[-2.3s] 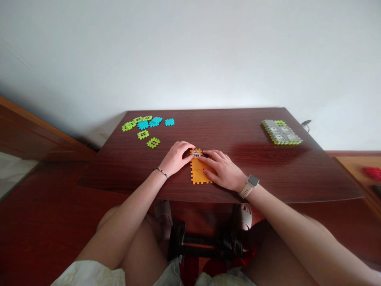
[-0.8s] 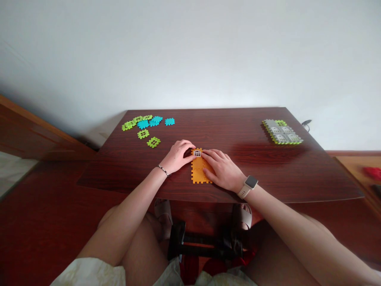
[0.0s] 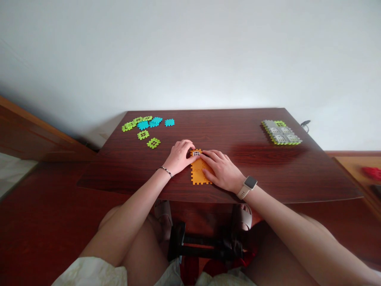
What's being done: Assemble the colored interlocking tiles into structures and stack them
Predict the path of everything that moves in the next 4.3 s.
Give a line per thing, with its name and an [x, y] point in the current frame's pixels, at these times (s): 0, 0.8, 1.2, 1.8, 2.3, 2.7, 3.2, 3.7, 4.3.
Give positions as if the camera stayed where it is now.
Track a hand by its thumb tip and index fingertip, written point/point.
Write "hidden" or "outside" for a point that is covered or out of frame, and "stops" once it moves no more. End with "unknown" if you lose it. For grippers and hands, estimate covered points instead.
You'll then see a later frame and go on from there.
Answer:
orange interlocking tile panel: [201, 171] [203, 171] [204, 170] [203, 170] [204, 166] [203, 158] [205, 148] [215, 148] [232, 140]
orange tile with white window: [196, 154] [197, 153] [197, 153] [197, 153] [196, 147] [194, 140] [190, 135] [201, 138] [218, 128]
left hand: [197, 156]/[194, 151] [196, 154]/[195, 150] [198, 154]/[197, 148] [197, 153]/[196, 150] [193, 147]/[194, 149] [198, 155]/[197, 149] [199, 149]/[194, 144] [212, 153]/[207, 144] [216, 157]/[213, 154]
right hand: [204, 170]/[198, 156] [204, 169]/[200, 149] [207, 187]/[204, 151] [208, 184]/[204, 150] [209, 179]/[205, 147] [210, 168]/[214, 137] [209, 161]/[223, 134] [207, 160]/[225, 131] [222, 149]/[244, 123]

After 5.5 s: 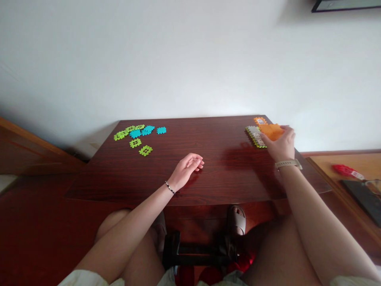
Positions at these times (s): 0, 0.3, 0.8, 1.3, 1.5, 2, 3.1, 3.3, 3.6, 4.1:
orange interlocking tile panel: [271, 132] [268, 136] [265, 137] stops
orange tile with white window: [260, 122] [255, 129] stops
right hand: [260, 134]/[278, 128] [258, 136]/[274, 132] [255, 137]/[269, 133] [253, 139]/[266, 134] [253, 138]/[266, 134] [254, 142]/[256, 136] [254, 141]/[270, 129] [254, 141]/[270, 129] [254, 141]/[270, 129] [254, 141]/[264, 133]

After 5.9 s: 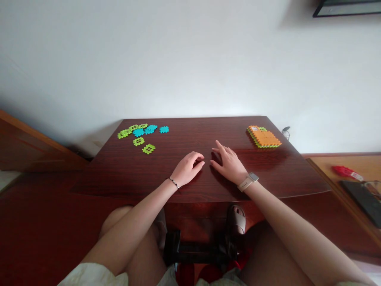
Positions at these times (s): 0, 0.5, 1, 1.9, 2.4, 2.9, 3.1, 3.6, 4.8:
green window tile: [148, 149] [148, 149] [148, 149] [148, 149] [151, 150] [174, 149] [184, 154] [201, 160] [202, 159]
left hand: [203, 163]/[204, 161] [202, 164]/[203, 157] [201, 163]/[202, 157] [183, 157]/[181, 149] [155, 151]/[150, 145] [175, 153]/[173, 143] [184, 155]/[189, 145] [201, 166]/[200, 152] [200, 168]/[201, 154]
right hand: [212, 161]/[213, 142] [206, 164]/[205, 153] [206, 164]/[204, 154] [207, 165]/[204, 155] [207, 166]/[204, 155] [208, 162]/[204, 153] [208, 162]/[206, 146] [206, 163]/[204, 156] [205, 161]/[204, 153]

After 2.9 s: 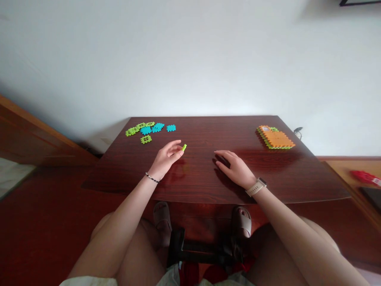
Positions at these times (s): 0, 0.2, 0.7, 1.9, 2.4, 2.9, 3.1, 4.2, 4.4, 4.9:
green window tile: [183, 149] [195, 153] [212, 160] stops
green window tile: [146, 139] [146, 139] [146, 139] [146, 139] [146, 139] [146, 139] [146, 139] [160, 144] [174, 150] [199, 170]
left hand: [184, 152]/[182, 143] [195, 155]/[198, 145] [212, 167]/[210, 152] [209, 168]/[210, 154] [209, 168]/[210, 155] [186, 153]/[187, 140] [167, 144]/[165, 134] [168, 150]/[164, 143] [178, 155]/[178, 149] [201, 176]/[203, 167]

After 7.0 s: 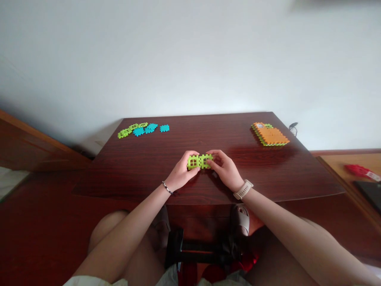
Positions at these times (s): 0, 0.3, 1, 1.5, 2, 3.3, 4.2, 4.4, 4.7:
right hand: [207, 161]/[207, 155] [207, 161]/[207, 156] [208, 158]/[207, 158] [208, 158]/[208, 164] stops

